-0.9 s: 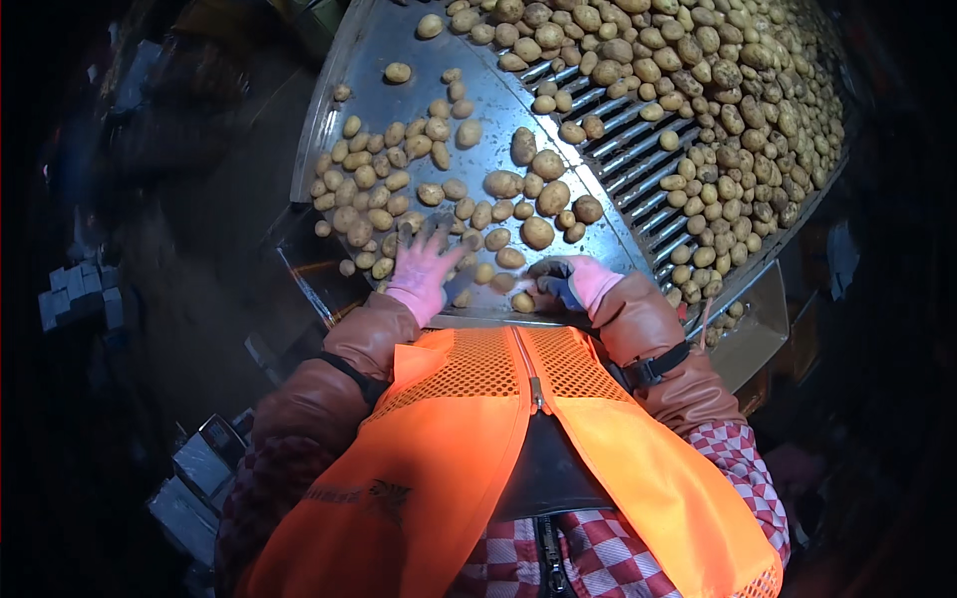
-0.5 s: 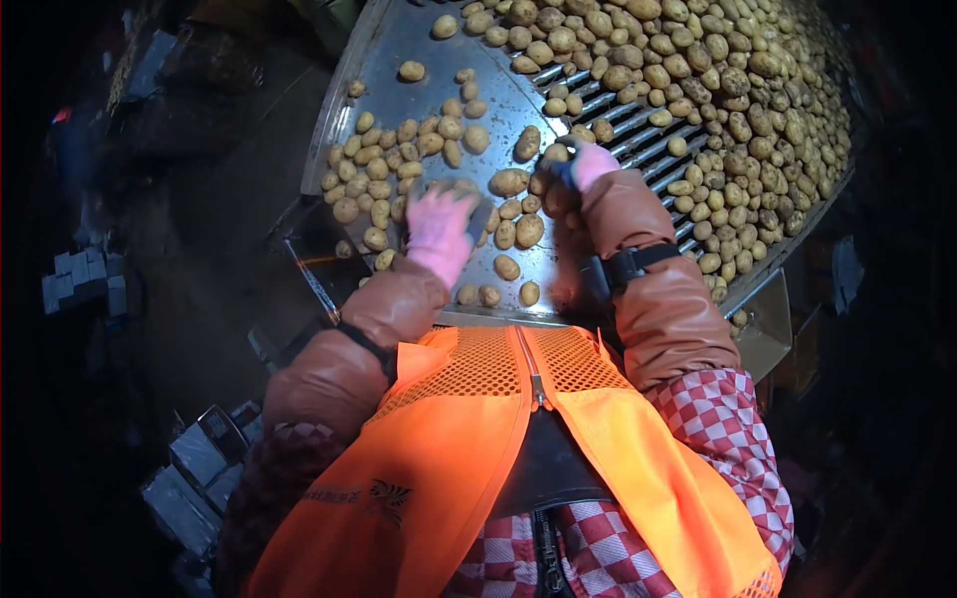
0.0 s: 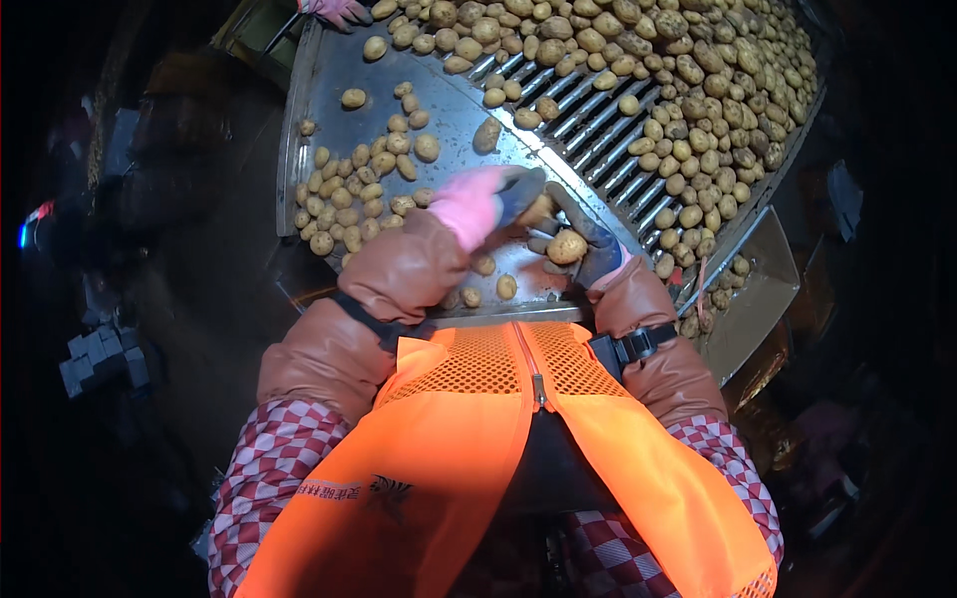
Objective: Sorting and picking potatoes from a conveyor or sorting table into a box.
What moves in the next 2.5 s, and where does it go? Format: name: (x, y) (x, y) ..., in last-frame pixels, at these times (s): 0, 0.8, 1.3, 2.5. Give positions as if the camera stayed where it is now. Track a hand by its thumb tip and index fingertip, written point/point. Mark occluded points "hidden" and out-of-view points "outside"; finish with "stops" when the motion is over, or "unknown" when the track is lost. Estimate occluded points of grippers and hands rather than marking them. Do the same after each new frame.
handful of small yellow potatoes: (392, 212) (392, 212) (325, 218) (320, 209)
left hand: (522, 181)/(513, 163) (480, 275)/(503, 244) (366, 266)/(366, 247) (366, 265)/(349, 247)
right hand: (565, 203)/(543, 195) (723, 230)/(729, 208) (504, 179)/(483, 155) (486, 141)/(490, 101)

